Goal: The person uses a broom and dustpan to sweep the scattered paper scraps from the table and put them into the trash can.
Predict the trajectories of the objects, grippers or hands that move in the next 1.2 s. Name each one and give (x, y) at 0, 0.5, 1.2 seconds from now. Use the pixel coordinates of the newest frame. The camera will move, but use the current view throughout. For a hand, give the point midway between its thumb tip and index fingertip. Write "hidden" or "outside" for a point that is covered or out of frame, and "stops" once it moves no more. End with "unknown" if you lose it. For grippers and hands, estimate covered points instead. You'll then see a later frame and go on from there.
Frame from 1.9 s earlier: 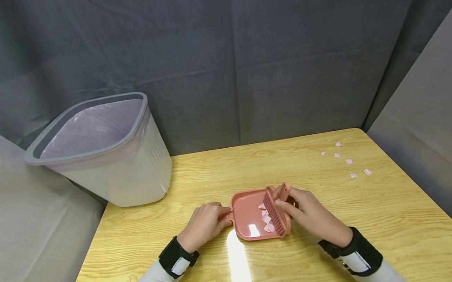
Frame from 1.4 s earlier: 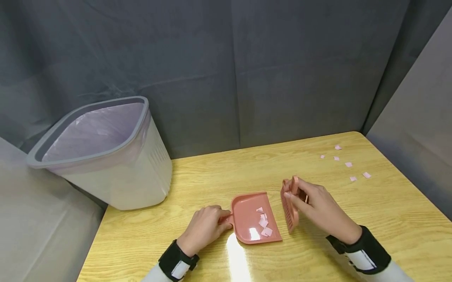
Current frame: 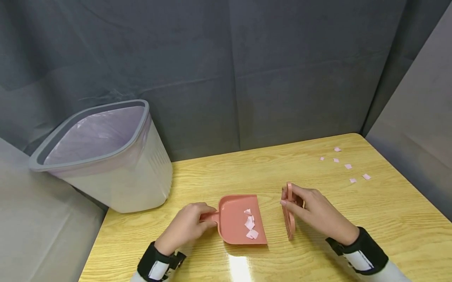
pink dustpan: (239, 219) (214, 186) (168, 136)
pink paper scraps: (250, 224) (227, 190) (185, 133)
left hand: (221, 218) (193, 190) (147, 152)

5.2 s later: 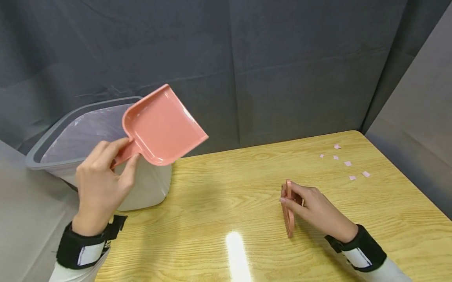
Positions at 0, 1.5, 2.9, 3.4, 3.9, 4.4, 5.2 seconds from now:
pink dustpan: (162, 127) (251, 222) stops
small pink hand broom: (289, 208) (291, 208) (371, 161) (360, 161) (341, 170) (308, 198) (313, 179)
pink paper scraps: (354, 172) (354, 172) (354, 172) (352, 172) (327, 188) (301, 204) (291, 208)
left hand: (137, 147) (231, 221) stops
right hand: (282, 198) (285, 198) (374, 162) (361, 164) (338, 174) (303, 193) (311, 177)

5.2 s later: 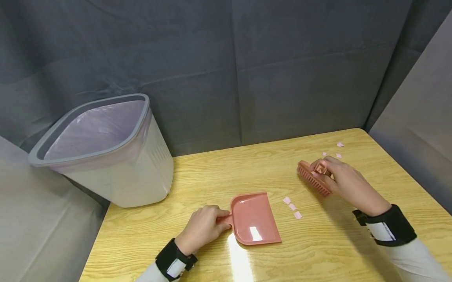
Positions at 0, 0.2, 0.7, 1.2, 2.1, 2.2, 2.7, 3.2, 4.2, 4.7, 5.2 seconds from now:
small pink hand broom: (315, 177) (316, 176) (288, 190) (284, 202) (298, 197) (304, 202) (291, 205) (301, 193) (275, 208) (282, 200) (277, 208)
pink paper scraps: (292, 207) (292, 207) (292, 207) (285, 216) (287, 219) (287, 219) (283, 214) (280, 211) (273, 214) (265, 217) (265, 217)
right hand: (314, 175) (314, 174) (285, 191) (281, 197) (294, 197) (295, 198) (288, 197) (296, 187) (267, 200) (274, 192) (270, 198)

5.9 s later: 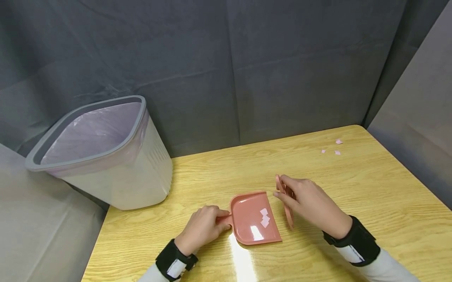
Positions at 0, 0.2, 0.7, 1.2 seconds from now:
small pink hand broom: (285, 202) (280, 207) (274, 203) (300, 191)
right hand: (278, 193) (273, 198) (275, 188) (293, 179)

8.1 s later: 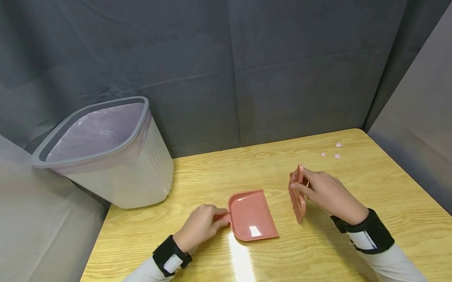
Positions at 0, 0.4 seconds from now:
small pink hand broom: (298, 193) (311, 176)
right hand: (294, 184) (308, 169)

